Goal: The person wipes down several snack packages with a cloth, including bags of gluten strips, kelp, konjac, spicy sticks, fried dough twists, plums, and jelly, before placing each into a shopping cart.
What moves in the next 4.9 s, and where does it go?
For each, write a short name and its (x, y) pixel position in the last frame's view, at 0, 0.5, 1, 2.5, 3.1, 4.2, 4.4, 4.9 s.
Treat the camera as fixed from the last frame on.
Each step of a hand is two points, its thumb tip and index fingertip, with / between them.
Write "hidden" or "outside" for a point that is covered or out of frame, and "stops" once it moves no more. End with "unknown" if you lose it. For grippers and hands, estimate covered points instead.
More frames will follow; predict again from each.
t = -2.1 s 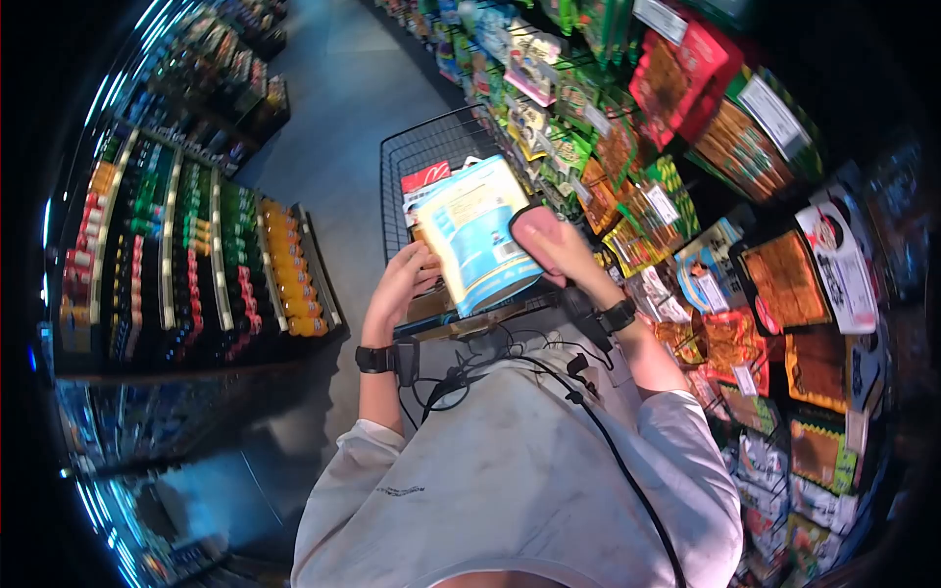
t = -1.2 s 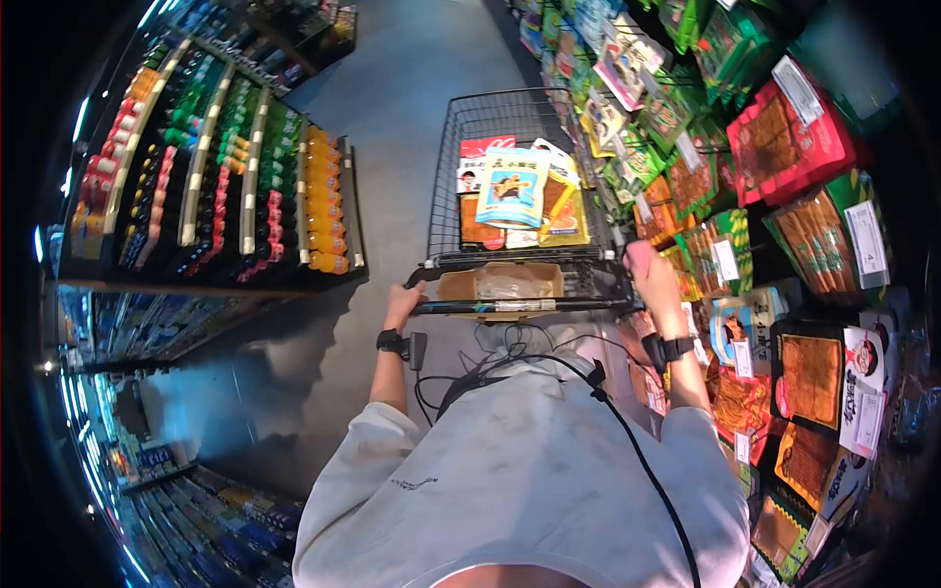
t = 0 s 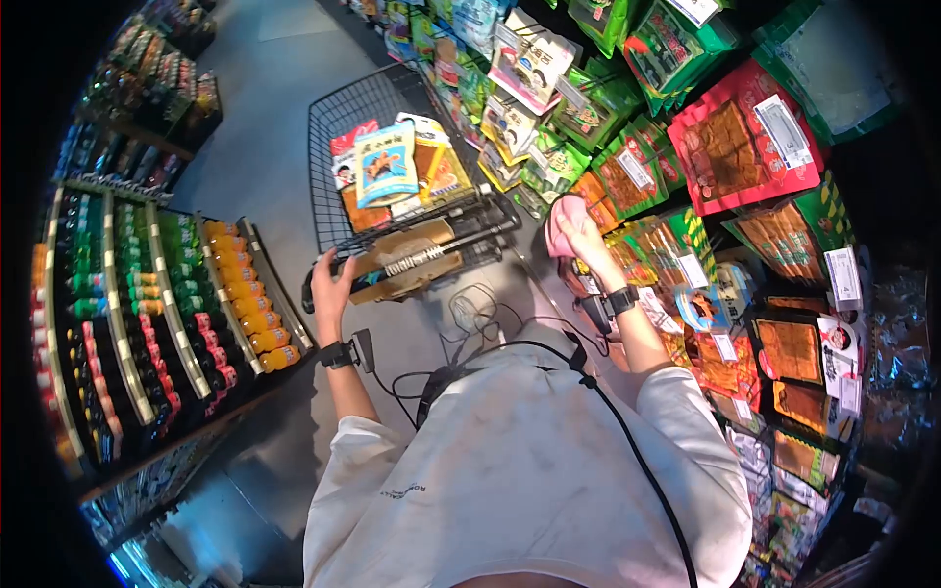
pink cloth with black trim: (565, 223) (631, 210) (620, 211) (457, 95) (475, 100) (486, 100) (503, 84) (507, 104)
black wire shopping cart: (394, 184) (391, 130) (349, 80) stops
green pack of gluten skewers: (625, 173) (627, 172) (594, 194) (500, 113) (515, 125) (440, 61) (436, 76) (436, 64)
left hand: (352, 260)/(332, 247) (383, 200)/(365, 200) (442, 163)/(433, 153) (485, 148)/(485, 129) (496, 153)/(498, 140) (373, 64)/(411, 34) (374, 75)/(405, 45) (367, 68)/(396, 38)
right hand: (563, 210)/(555, 212) (634, 202)/(649, 190) (628, 204)/(624, 216) (461, 148)/(433, 90) (482, 109)/(486, 78) (469, 139)/(488, 60) (495, 85)/(517, 35) (498, 98)/(497, 76)

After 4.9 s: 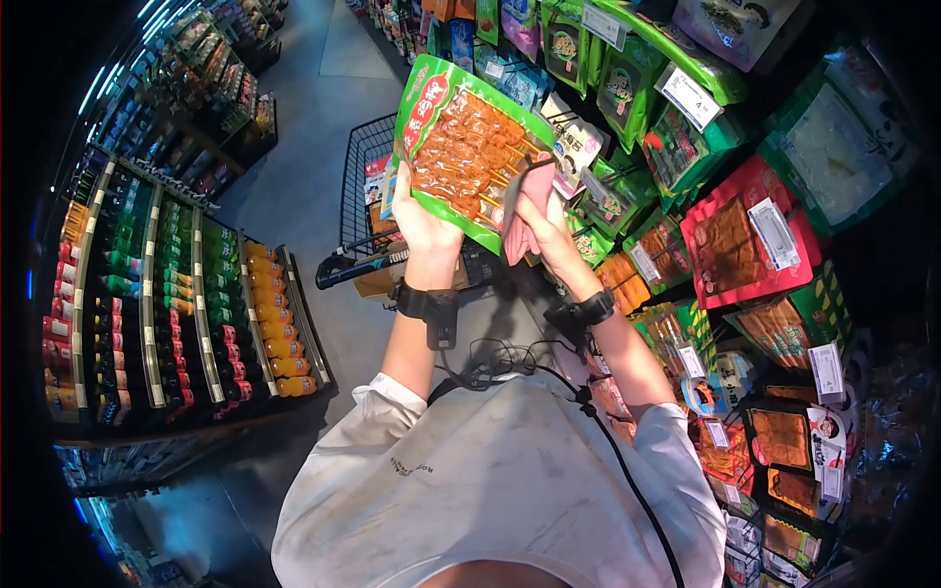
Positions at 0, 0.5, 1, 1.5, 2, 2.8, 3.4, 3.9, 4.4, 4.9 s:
pink cloth with black trim: (526, 203) (564, 179) (477, 230) (502, 216) (498, 169) (533, 172) (558, 187) (569, 194) (575, 194) (576, 200)
green pack of gluten skewers: (470, 154) (473, 152) (472, 175) (473, 175) (519, 207) (539, 247) (548, 250) (539, 254) (528, 253) (526, 253)
left hand: (407, 160)/(434, 134) (408, 156)/(441, 139) (410, 172)/(467, 158) (414, 170)/(468, 145) (470, 178)/(511, 167) (543, 229)/(516, 175) (554, 245)/(543, 196) (547, 246)/(536, 196) (531, 245)/(511, 189) (523, 241)/(503, 188)
right hand: (518, 198)/(521, 174) (569, 161)/(577, 144) (496, 265)/(469, 217) (477, 256)/(486, 192) (495, 197)/(483, 157) (522, 176)/(513, 149) (545, 157)/(544, 189) (550, 169)/(554, 197) (556, 173)/(563, 197) (568, 165)/(568, 207)

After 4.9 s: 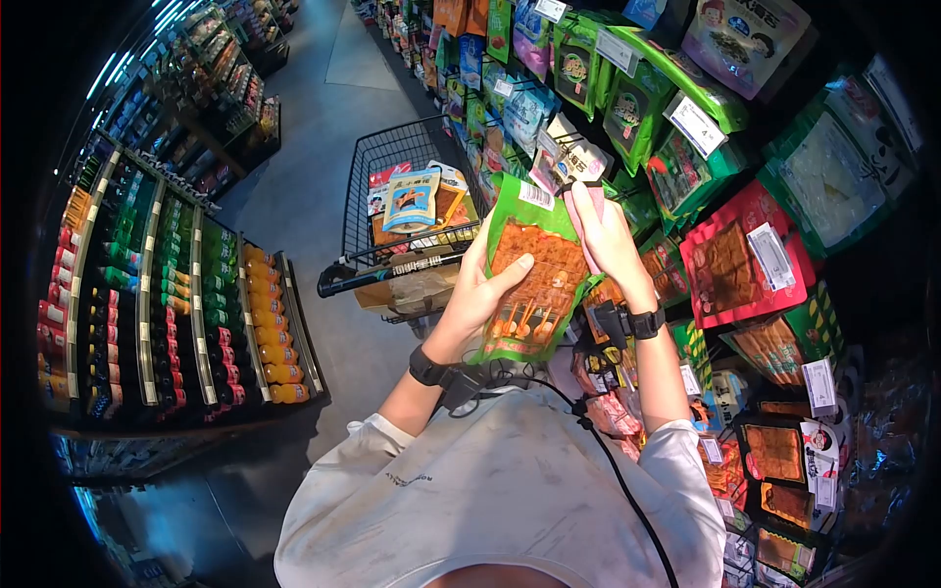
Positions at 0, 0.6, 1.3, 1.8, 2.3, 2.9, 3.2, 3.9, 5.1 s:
pink cloth with black trim: (584, 220) (607, 222) (573, 237) (485, 235) (433, 275) (437, 261) (447, 248) (465, 220) (504, 156)
green pack of gluten skewers: (535, 270) (539, 272) (502, 248) (472, 223) (440, 225) (410, 248) (430, 220) (466, 223) (476, 208)
left hand: (533, 259)/(515, 207) (531, 263)/(510, 208) (482, 231)/(462, 200) (428, 212)/(452, 193) (363, 222)/(412, 208) (329, 249)/(350, 234) (379, 250)/(378, 240) (424, 208)/(466, 195) (442, 188)/(452, 186)
right hand: (578, 187)/(575, 228) (617, 178)/(601, 196) (544, 230)/(539, 220) (473, 274)/(482, 214) (431, 297)/(421, 248) (416, 270)/(423, 276) (432, 258)/(446, 251) (464, 243)/(462, 202) (489, 154)/(490, 152)

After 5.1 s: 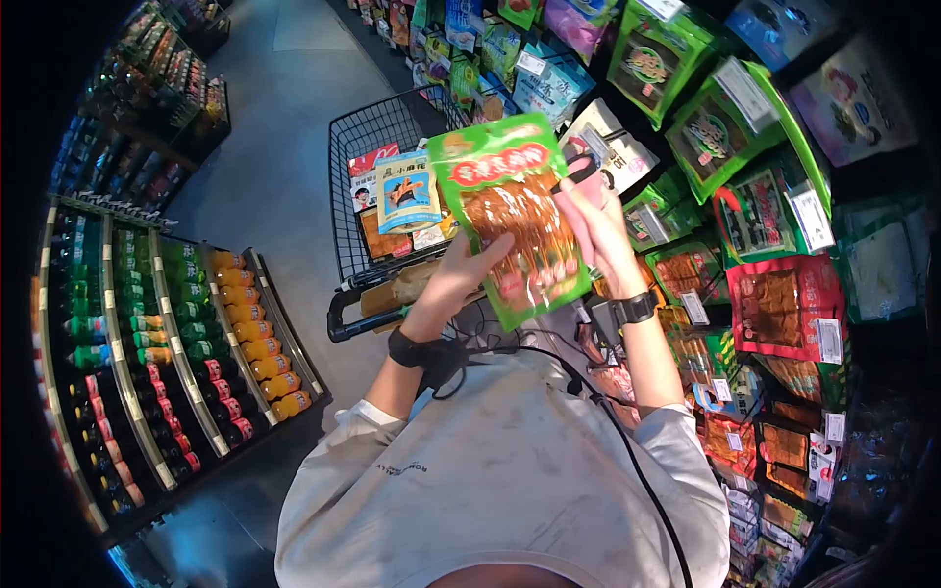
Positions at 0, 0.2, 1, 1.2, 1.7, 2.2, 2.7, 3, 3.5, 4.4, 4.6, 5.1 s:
pink cloth with black trim: (582, 188) (561, 161) (536, 215) (486, 211) (505, 193) (554, 268) (536, 267) (512, 262) (528, 241) (513, 218) (494, 213) (493, 194)
black wire shopping cart: (407, 209) (407, 209) (407, 209) (407, 209) (407, 209) (421, 210) (411, 207) (398, 199) (391, 179) (376, 164) (369, 162) (366, 153)
green pack of gluten skewers: (513, 220) (547, 254) (516, 206) (486, 208) (344, 138) stops
left hand: (513, 239)/(516, 227) (486, 257)/(498, 244) (338, 188)/(349, 179) (293, 203)/(298, 203) (306, 216)/(320, 222) (354, 281)/(343, 280) (340, 277)/(335, 277) (323, 265)/(314, 262) (364, 236)/(362, 236) (373, 241)/(358, 226) (370, 239)/(358, 224) (367, 231)/(357, 212)
right hand: (566, 186)/(560, 176) (545, 154)/(542, 149) (511, 196)/(511, 206) (466, 193)/(469, 202) (490, 181)/(491, 192) (543, 258)/(540, 261) (523, 264)/(527, 265) (497, 254)/(501, 257) (514, 227)/(523, 225) (549, 192)/(516, 189) (534, 180)/(499, 181) (497, 181)/(491, 176)

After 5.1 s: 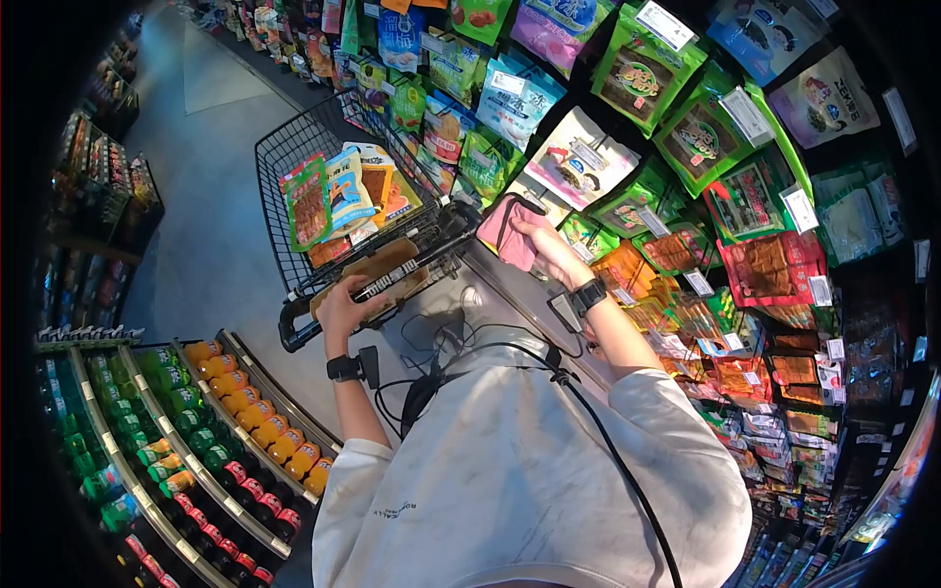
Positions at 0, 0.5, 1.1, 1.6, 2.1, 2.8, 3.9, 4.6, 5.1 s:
pink cloth with black trim: (510, 231) (509, 170) (524, 134) (502, 143) (452, 155) (467, 87) (469, 113) (434, 97) (399, 131)
black wire shopping cart: (357, 213) (377, 166) (377, 128) (302, 155) stops
light blue plum jelly bag: (518, 100) (518, 100) (518, 95) (495, 110) (393, 142) (415, 147) (403, 129) (391, 124) (370, 108)
left hand: (384, 298)/(363, 279) (377, 275)/(356, 260) (366, 242)/(346, 235) (336, 226)/(336, 223) (371, 192)/(363, 146) (422, 172)/(420, 142) (388, 127)/(384, 115) (352, 115)/(394, 113) (325, 107)/(373, 91)
right hand: (512, 217)/(502, 212) (510, 146)/(511, 143) (531, 112)/(529, 118) (512, 130)/(512, 132) (461, 126)/(453, 127) (432, 122)/(454, 73) (454, 105)/(463, 89) (398, 140)/(418, 84) (376, 185)/(377, 123)

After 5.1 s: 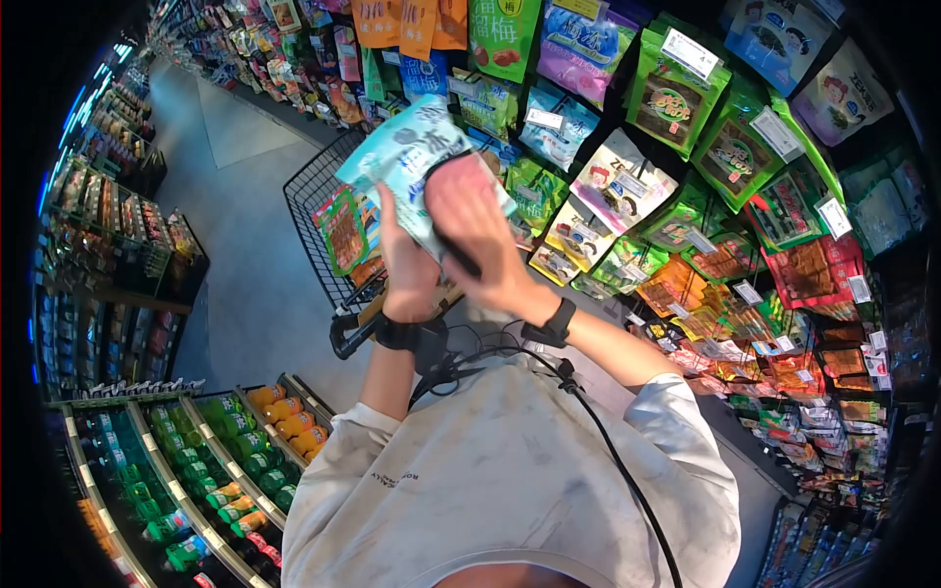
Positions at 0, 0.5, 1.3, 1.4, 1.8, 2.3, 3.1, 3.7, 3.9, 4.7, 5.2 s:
pink cloth with black trim: (459, 203) (481, 181) (524, 198) (522, 182) (478, 171) (456, 186) (456, 159) (469, 149) (502, 154) (539, 207) (544, 177)
light blue plum jelly bag: (422, 176) (418, 176) (440, 178) (442, 165) (415, 169) (437, 153) (482, 206) (485, 231) (487, 227) (462, 209) (471, 221)
left hand: (379, 183)/(423, 160) (383, 185)/(421, 163) (399, 183)/(419, 171) (399, 185)/(397, 173) (373, 164)/(417, 144) (385, 177)/(440, 156) (430, 187)/(466, 183) (469, 212)/(483, 215) (483, 214)/(486, 209) (458, 214)/(442, 194) (473, 232)/(457, 203)
right hand: (445, 256)/(437, 199) (457, 228)/(467, 172) (489, 200)/(485, 172) (486, 197)/(491, 162) (462, 209)/(462, 159) (443, 253)/(430, 184) (465, 200)/(455, 144) (476, 200)/(456, 161) (498, 165)/(480, 147) (532, 172)/(506, 171) (512, 171)/(514, 159)

